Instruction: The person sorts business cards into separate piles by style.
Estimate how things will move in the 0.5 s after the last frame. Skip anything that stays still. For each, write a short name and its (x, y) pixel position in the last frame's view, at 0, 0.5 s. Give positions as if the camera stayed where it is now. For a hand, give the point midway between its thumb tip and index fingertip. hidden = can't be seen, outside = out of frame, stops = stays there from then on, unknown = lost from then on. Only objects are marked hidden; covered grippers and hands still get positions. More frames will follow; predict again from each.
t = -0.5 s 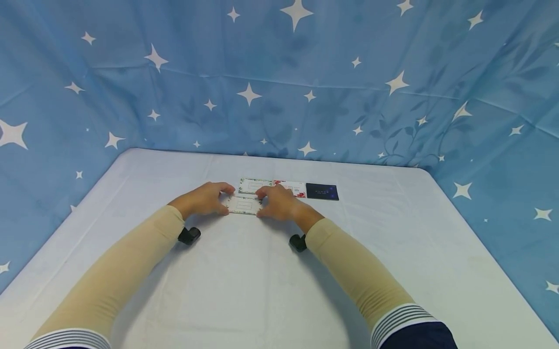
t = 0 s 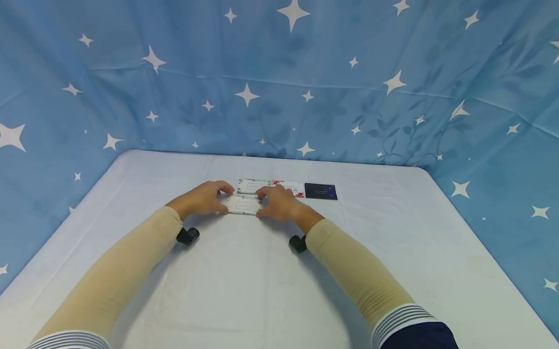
white floral business card: (243, 206) (253, 187)
left hand: (234, 201) (245, 185)
right hand: (259, 204) (270, 185)

